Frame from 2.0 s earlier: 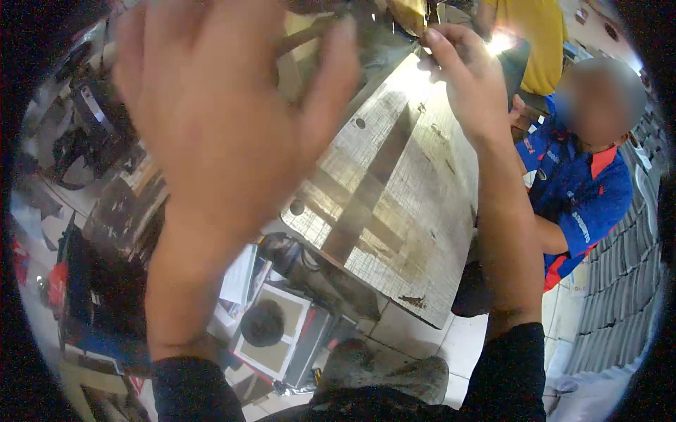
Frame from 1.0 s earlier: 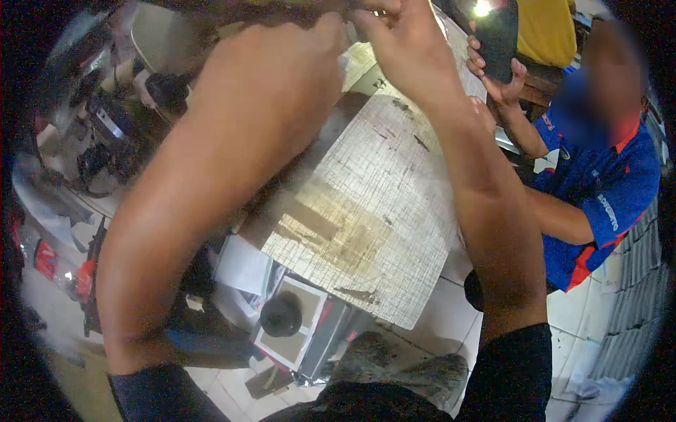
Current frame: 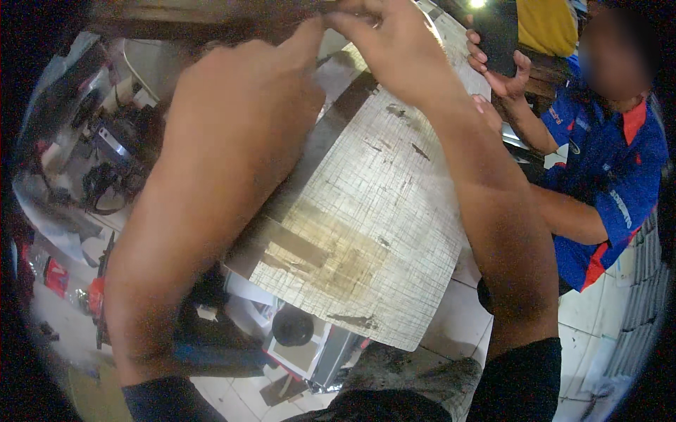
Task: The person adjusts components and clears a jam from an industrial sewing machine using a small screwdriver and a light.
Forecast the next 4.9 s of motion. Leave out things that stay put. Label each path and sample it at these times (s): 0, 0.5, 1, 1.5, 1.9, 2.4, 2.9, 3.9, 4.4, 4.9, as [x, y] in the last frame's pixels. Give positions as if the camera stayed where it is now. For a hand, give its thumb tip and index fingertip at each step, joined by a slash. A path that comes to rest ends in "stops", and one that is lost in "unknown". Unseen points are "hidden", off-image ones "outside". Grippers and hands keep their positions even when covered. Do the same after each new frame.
left hand: [304, 78]/[309, 24] [309, 74]/[306, 30] [320, 76]/[306, 32] [342, 68]/[324, 26] [342, 66]/[318, 19] [341, 71]/[314, 22] [418, 340]/[462, 286] [288, 258]/[285, 209] [285, 250]/[282, 211] [300, 209]/[279, 111]
right hand: [344, 14]/outside [346, 11]/outside [336, 19]/outside [354, 14]/[352, 7] [353, 6]/outside [357, 2]/[349, 4] [367, 8]/[367, 12] [384, 5]/[384, 5] [383, 2]/outside [381, 1]/outside

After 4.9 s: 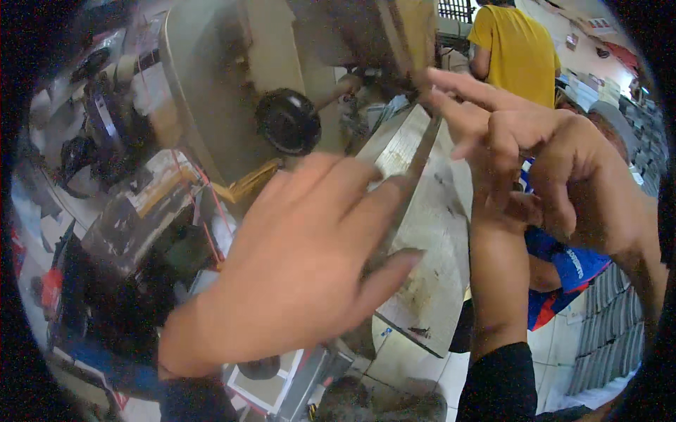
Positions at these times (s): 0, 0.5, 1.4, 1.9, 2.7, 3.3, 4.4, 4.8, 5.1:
left hand: [394, 263]/[395, 186] [386, 252]/[390, 170] [380, 155]/[381, 103] [384, 144]/[382, 94] [397, 135]/[394, 82] [389, 155]/[370, 92] [343, 203]/[353, 136] unknown
right hand: [430, 85]/[433, 74] [421, 87]/[430, 76] [409, 81]/[419, 62] [405, 87]/[412, 61] [408, 73]/[411, 58] [416, 79]/[418, 65] [540, 385]/[548, 317] unknown

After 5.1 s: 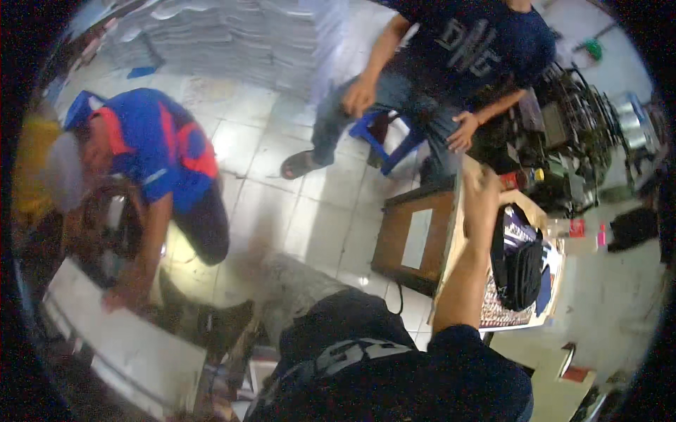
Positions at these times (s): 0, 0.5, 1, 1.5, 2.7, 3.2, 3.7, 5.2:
orange and black handled screwdriver: [437, 225] [465, 196] [133, 308] [132, 343] [133, 349] [136, 346] [139, 342] [112, 326]
left hand: [174, 351]/[159, 349] [210, 415]/[189, 414] outside outside [235, 417]/outside outside outside [174, 402]/[183, 396]
right hand: [458, 176]/[474, 166] [451, 213]/[455, 196] [137, 316]/[143, 305] [120, 333]/[125, 330] [113, 347]/[114, 334] [119, 342]/[117, 333] [122, 337]/[117, 332] [119, 331]/[117, 325]

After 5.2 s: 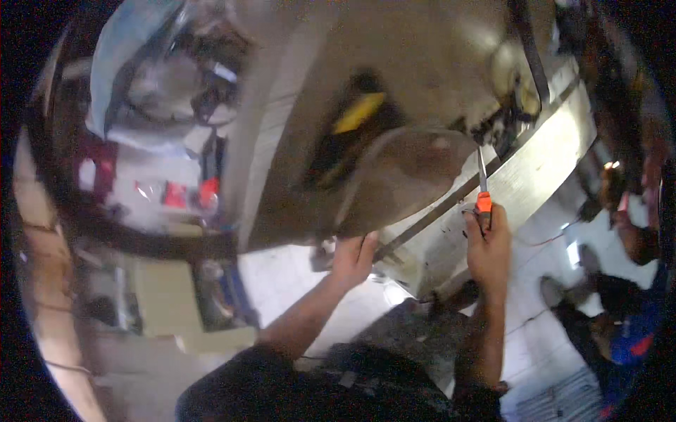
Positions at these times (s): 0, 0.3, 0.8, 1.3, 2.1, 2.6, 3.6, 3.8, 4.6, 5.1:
orange and black handled screwdriver: [484, 200] [496, 204] [523, 225] [524, 199] [534, 172] [534, 184] [519, 184] stops
left hand: [372, 231]/[375, 238] [380, 230]/[383, 216] [377, 238]/[375, 226] [371, 192]/[369, 170] [382, 166]/[374, 155] [392, 161]/[391, 156] [368, 174]/[370, 148] [373, 186]/[371, 155] [377, 180]/[381, 158] [382, 192]/[380, 166]
right hand: [472, 215]/[481, 210] [480, 213]/[493, 214] [506, 232]/[522, 224] [508, 204]/[522, 186] [521, 183]/[535, 166] [515, 191]/[535, 172] [505, 191]/[513, 182] stops

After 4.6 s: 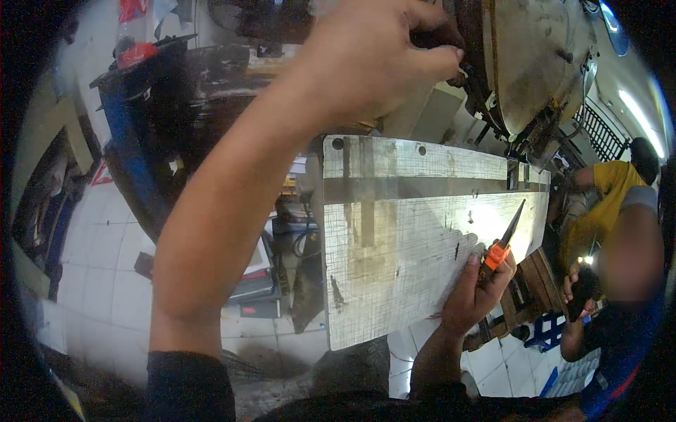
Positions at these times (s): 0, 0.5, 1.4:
left hand: [475, 57]/[464, 61] [487, 67]/[466, 62] [453, 85]/[445, 75]

